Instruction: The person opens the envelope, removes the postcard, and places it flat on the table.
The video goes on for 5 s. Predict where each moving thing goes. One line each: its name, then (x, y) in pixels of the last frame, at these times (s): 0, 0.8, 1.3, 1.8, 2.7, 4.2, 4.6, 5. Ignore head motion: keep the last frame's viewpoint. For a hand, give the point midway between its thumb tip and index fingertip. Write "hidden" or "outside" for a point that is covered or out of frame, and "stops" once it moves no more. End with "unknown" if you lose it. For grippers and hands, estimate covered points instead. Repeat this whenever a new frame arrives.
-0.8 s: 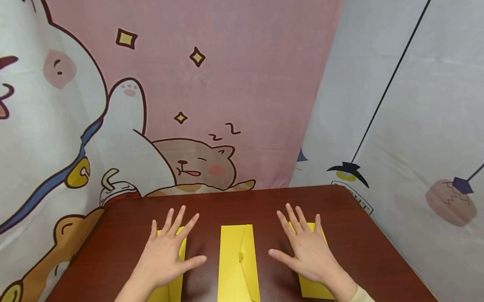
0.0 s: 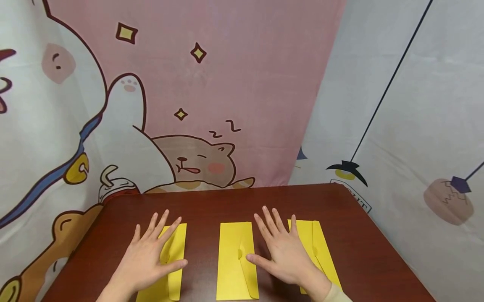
left hand: (189, 239) (174, 247) (167, 253) (165, 257) (159, 263) unknown
right hand: (257, 234) (237, 246) (223, 252) (206, 260) (177, 274) (174, 278) (178, 274) (181, 275)

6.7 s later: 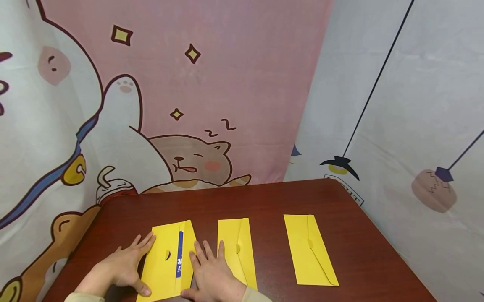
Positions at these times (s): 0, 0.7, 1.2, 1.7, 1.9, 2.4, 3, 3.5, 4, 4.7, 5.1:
left hand: (158, 262) (164, 251) (173, 247) (176, 247) stops

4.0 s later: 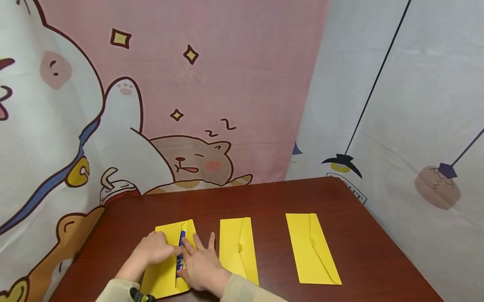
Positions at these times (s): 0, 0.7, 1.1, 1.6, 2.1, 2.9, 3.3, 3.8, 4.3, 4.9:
right hand: (182, 262) (182, 264) (187, 262) (192, 260) (195, 259) (198, 258) (197, 253) (200, 245) stops

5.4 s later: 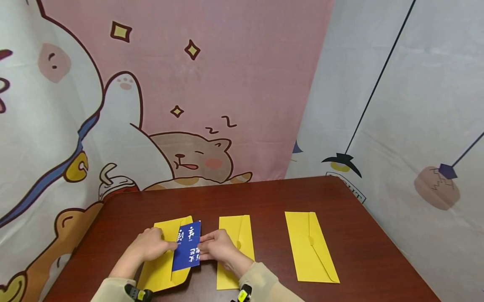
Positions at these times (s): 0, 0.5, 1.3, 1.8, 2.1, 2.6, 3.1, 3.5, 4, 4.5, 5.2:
blue postcard with white characters: (187, 246) (188, 246) (192, 245) (193, 245) (195, 244) (198, 242) (202, 239) (206, 237) (211, 238) (207, 241) (201, 245)
right hand: (201, 245) (203, 245) (207, 244) (210, 243) (212, 242) (215, 240) (220, 238) (224, 238) (228, 237) (224, 241) (219, 244)

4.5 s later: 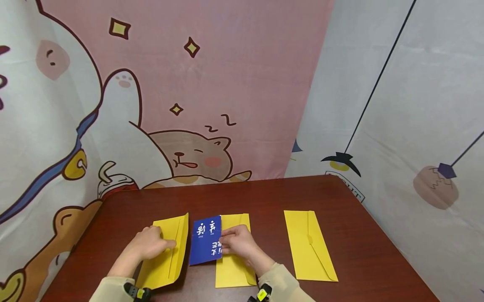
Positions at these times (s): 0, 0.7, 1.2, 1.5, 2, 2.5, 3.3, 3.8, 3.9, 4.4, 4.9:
left hand: (173, 242) (173, 242) (173, 242) (174, 244) (174, 244) (169, 228) (236, 250) stops
right hand: (223, 240) (218, 243) (217, 241) (218, 241) (232, 236) (239, 235) (238, 249) (242, 250) (242, 249) (254, 244) (263, 248)

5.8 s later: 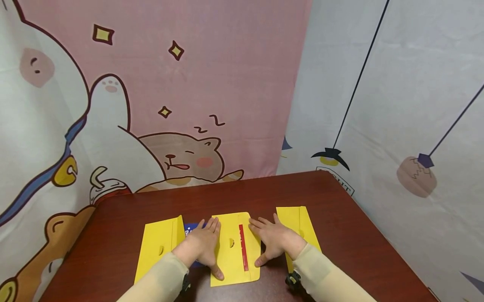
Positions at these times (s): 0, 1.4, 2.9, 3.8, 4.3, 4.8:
left hand: (228, 249) (242, 240) (241, 236) unknown

